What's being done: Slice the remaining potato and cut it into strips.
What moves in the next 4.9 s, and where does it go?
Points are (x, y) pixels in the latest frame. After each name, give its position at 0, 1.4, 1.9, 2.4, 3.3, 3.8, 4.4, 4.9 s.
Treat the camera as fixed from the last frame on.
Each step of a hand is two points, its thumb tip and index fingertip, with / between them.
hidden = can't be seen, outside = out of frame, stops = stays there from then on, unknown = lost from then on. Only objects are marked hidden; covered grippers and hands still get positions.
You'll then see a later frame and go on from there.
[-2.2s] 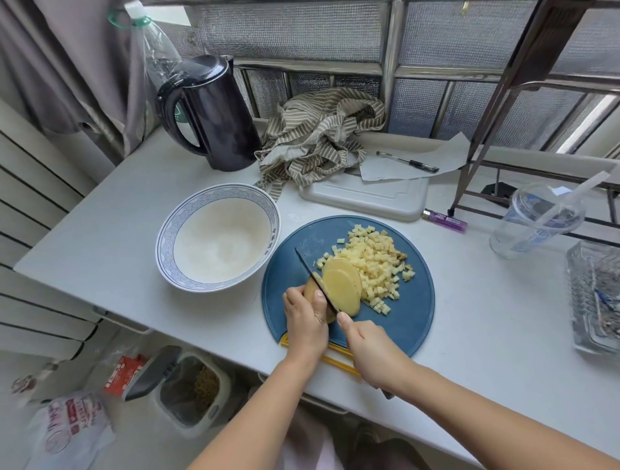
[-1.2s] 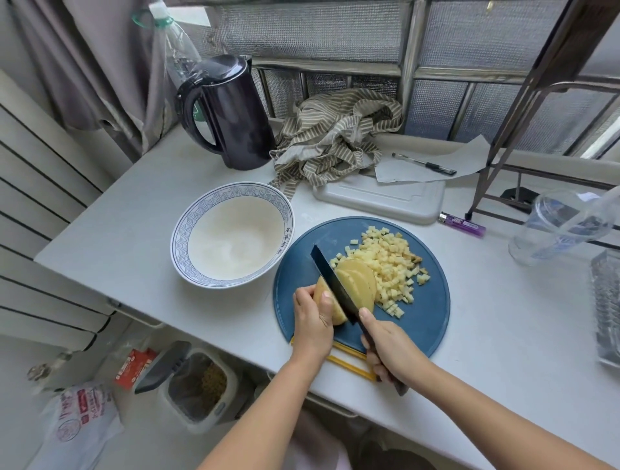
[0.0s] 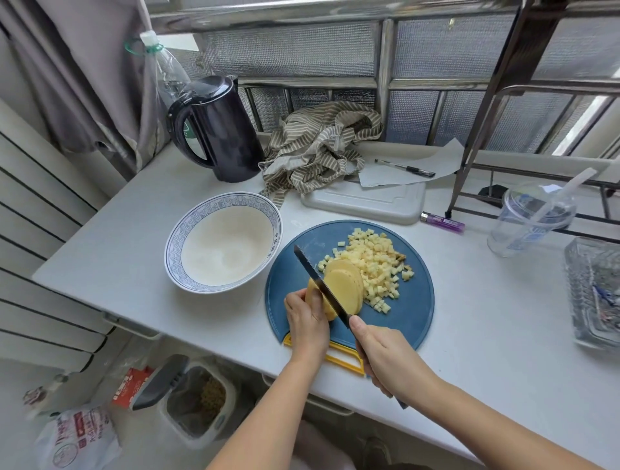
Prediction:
black kitchen knife: (343, 316) (337, 313) (331, 307) (329, 302) (340, 309) (355, 300) (344, 317) (343, 320)
right hand: (350, 315)/(365, 356) (341, 310)/(364, 353) (337, 306)/(356, 346) (336, 304)/(345, 343) (345, 299)/(357, 336) (359, 292)/(367, 332) (350, 315)/(366, 356) (350, 319)/(369, 359)

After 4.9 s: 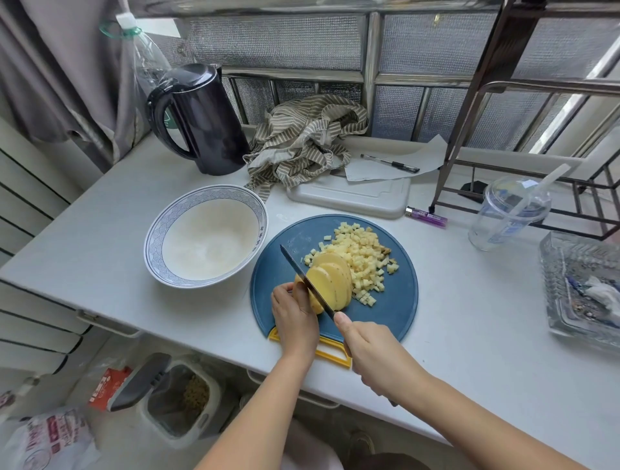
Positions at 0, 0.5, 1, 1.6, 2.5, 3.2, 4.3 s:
black kitchen knife: (329, 312) (333, 310) (328, 307) (320, 308) (318, 303) (324, 306) (326, 310)
right hand: (336, 311)/(355, 351) (338, 306)/(355, 347) (332, 302)/(355, 344) (320, 307)/(350, 345) (318, 303)/(331, 339) (329, 309)/(346, 349) (330, 311)/(353, 349)

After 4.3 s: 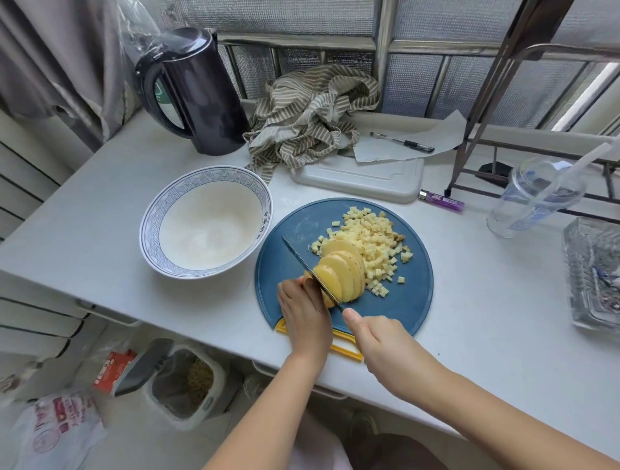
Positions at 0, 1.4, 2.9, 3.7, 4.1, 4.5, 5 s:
black kitchen knife: (339, 305) (322, 292) (344, 305) (359, 305) (372, 275) (415, 239) (419, 245)
uncut potato piece: (316, 291) (312, 287) (317, 290) (311, 296) (303, 298) (303, 236) (300, 235)
stack of potato slices: hidden hidden (343, 284) (343, 284) (343, 284) (343, 284) (357, 270)
left hand: (303, 282)/(309, 290) (304, 282)/(307, 290) (307, 280)/(308, 282) (334, 306)/(297, 262) (320, 311)/(291, 274) (322, 241)/(284, 221) (341, 294)/(361, 229)
right hand: (343, 306)/(368, 347) (326, 296)/(342, 334) (352, 301)/(365, 341) (372, 297)/(383, 335) (382, 263)/(395, 304) (416, 239)/(425, 277) (422, 248)/(434, 285)

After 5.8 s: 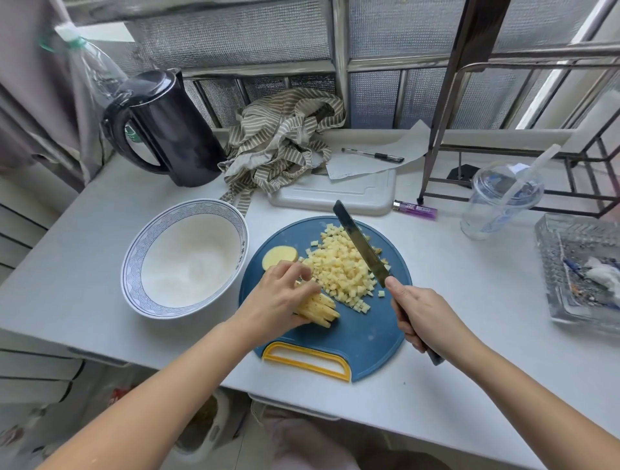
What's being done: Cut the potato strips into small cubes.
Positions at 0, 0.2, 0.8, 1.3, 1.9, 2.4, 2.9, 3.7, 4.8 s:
black kitchen knife: (383, 275) (383, 279) (371, 286) (370, 292) (367, 289) (368, 296) (373, 299) (380, 302) (425, 349)
stack of potato slices: (312, 313) (308, 315) (282, 315) (286, 323) (278, 301) (275, 305) (276, 306) (271, 300) (271, 300)
stack of potato slices: (316, 303) (311, 305) (279, 304) (279, 314) (274, 298) (272, 297) (273, 293) (271, 279) (344, 348)
left hand: (309, 325)/(317, 290) (299, 325)/(310, 292) (276, 340)/(273, 296) (293, 345)/(280, 290) (285, 317)/(278, 276) (288, 307)/(273, 273) (287, 299)/(274, 272) (284, 270)/(278, 257) (345, 351)/(350, 303)
right hand: (383, 277)/(404, 315) (385, 281)/(402, 319) (375, 291)/(393, 328) (373, 297)/(393, 336) (371, 295)/(391, 334) (372, 299)/(391, 340) (375, 302)/(395, 343) (384, 305)/(403, 345) (426, 350)/(466, 385)

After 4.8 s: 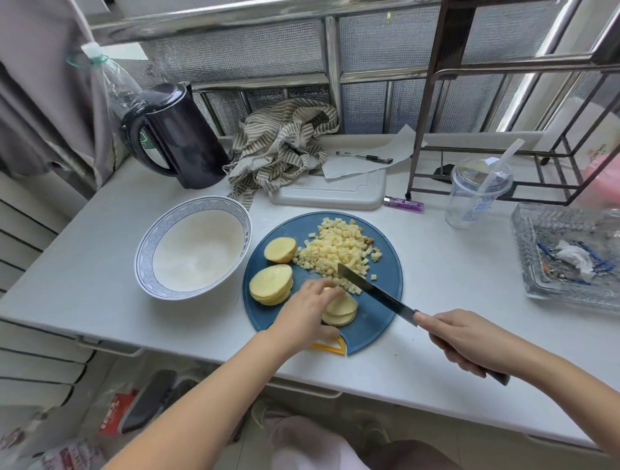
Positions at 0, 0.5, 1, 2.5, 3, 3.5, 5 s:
black kitchen knife: (410, 315) (408, 305) (390, 287) (412, 288) (382, 305) (375, 313) (377, 313)
left hand: (340, 328)/(345, 285) (342, 324)/(349, 288) (337, 324)/(341, 280) (338, 335)/(333, 289) (343, 335)/(324, 307) (344, 329)/(332, 310) (344, 332)/(335, 308)
right hand: (410, 314)/(447, 345) (412, 303)/(445, 337) (393, 286)/(430, 313) (417, 286)/(455, 308) (386, 304)/(423, 322) (380, 313)/(411, 334) (383, 309)/(417, 330)

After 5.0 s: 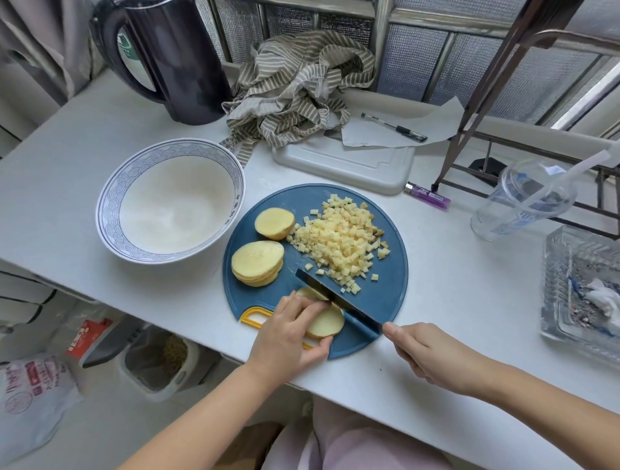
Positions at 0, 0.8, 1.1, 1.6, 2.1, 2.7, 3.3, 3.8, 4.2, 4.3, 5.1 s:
black kitchen knife: (373, 326) (366, 326) (372, 334) (374, 332) (365, 329) (375, 339) (375, 337) (363, 333) (366, 332) stops
left hand: (330, 334)/(325, 304) (329, 332)/(321, 308) (328, 334)/(321, 307) (330, 333)/(325, 310) (331, 332)/(322, 312) stops
right hand: (381, 324)/(414, 355) (374, 327)/(407, 353) (382, 337)/(413, 363) (380, 328)/(414, 356) (372, 322)/(403, 354) (385, 343)/(420, 369) (384, 335)/(420, 366) (370, 328)/(402, 357) (376, 330)/(412, 367) (379, 333)/(416, 368) (380, 332)/(415, 363)

